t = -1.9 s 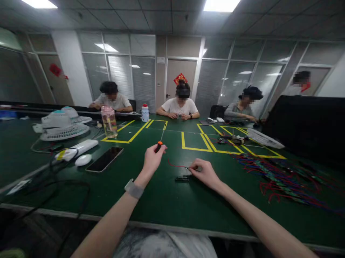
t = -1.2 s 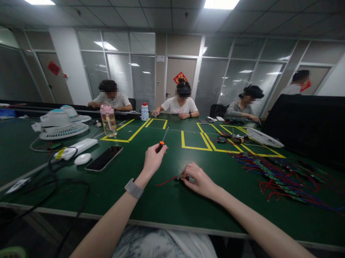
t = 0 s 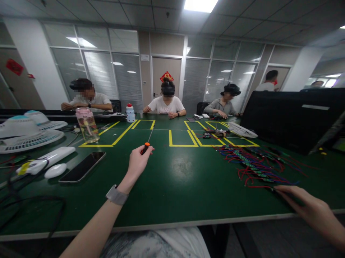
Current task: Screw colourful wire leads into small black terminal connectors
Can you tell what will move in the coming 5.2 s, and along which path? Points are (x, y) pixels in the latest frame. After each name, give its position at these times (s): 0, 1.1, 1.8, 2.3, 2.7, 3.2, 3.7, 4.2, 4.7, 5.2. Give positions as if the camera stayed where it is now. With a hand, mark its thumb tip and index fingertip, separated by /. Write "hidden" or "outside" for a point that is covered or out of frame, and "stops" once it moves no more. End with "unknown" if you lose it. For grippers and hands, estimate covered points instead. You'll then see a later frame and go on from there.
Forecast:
right hand: (281, 198)/(276, 191) (282, 193)/(274, 188) (284, 195)/(273, 191) (282, 195)/(273, 189) (277, 189)/(277, 191) (274, 188)/(272, 189) (274, 187)/(270, 186) (271, 185)/(269, 187) (274, 185)/(271, 188) (276, 189)/(272, 189)

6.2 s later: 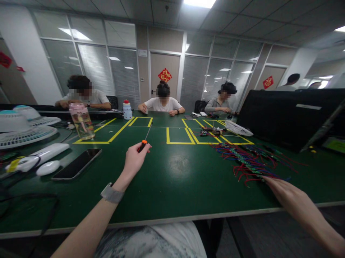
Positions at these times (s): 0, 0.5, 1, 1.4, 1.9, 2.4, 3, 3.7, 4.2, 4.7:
right hand: (274, 187)/(262, 180) (269, 183)/(263, 176) (271, 180)/(268, 176) (270, 184)/(265, 177) (268, 182)/(262, 176) (266, 177)/(266, 171) (272, 181)/(273, 179) (268, 185)/(266, 181) (268, 183)/(264, 180) (269, 181)/(265, 181)

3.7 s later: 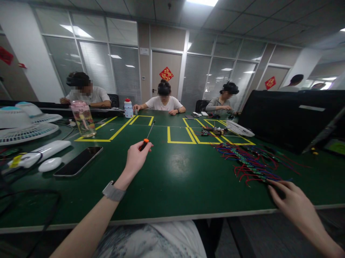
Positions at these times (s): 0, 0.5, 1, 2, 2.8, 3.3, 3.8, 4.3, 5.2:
bunch of connectors with red and blue wires: (248, 163) (248, 163) (248, 164) (247, 164) (245, 162) (244, 160) (241, 157) (237, 154) (233, 151)
right hand: (269, 186)/(268, 182) (269, 184)/(265, 181) (270, 182)/(266, 182) (266, 186)/(265, 186) (260, 180)/(259, 179) (260, 179)/(259, 178) (254, 173)/(253, 173) (250, 169)/(249, 169) (240, 150)/(237, 151)

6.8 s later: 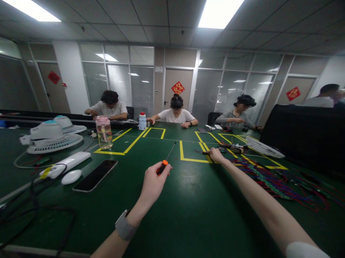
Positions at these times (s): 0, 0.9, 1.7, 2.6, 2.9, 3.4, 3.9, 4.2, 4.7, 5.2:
orange and black screwdriver: (164, 164) (172, 156) (179, 168) (179, 170) (180, 170) (183, 171) (183, 169) (185, 170) (184, 169) (187, 167)
small black connector with wire leads: (208, 153) (179, 193) stops
left hand: (172, 164)/(171, 169) (178, 157)/(172, 148) (182, 165)/(180, 153) (183, 167)/(180, 155) (184, 169)/(181, 156) (187, 171)/(189, 157) (185, 167)/(187, 155) (192, 168)/(193, 159) (187, 165)/(191, 157) (192, 163)/(197, 158)
right hand: (210, 155)/(205, 153) (185, 196)/(179, 194) (184, 196)/(181, 193) (183, 197)/(180, 193) (183, 197)/(180, 193) (184, 196)/(181, 195) (184, 196)/(181, 193) (184, 196)/(180, 194) (180, 193)/(180, 196) (180, 194)/(180, 196)

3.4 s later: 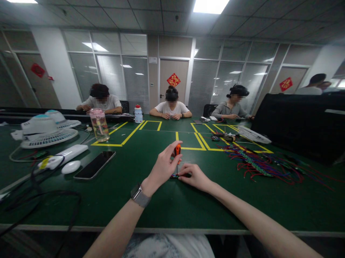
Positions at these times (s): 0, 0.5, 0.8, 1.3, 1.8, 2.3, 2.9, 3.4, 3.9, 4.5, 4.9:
left hand: (181, 156)/(182, 143) (179, 151)/(181, 141) (185, 153)/(186, 145) (181, 149)/(184, 142) (185, 147)/(189, 143) (185, 147)/(189, 144) (183, 148)/(187, 143) (182, 146)/(187, 141) (189, 146)/(193, 144) (180, 143)/(182, 139) (178, 142)/(184, 139)

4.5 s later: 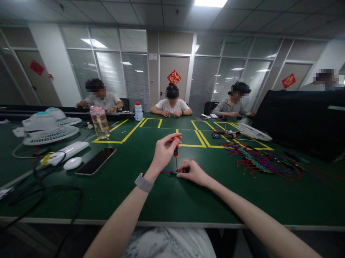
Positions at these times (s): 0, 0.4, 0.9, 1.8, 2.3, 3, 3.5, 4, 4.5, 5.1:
left hand: (180, 139)/(182, 136) (178, 139)/(184, 135) (176, 138)/(181, 133) (178, 140)/(178, 137) (174, 139)/(176, 137) (173, 136)/(176, 135) (176, 138)/(180, 136) stops

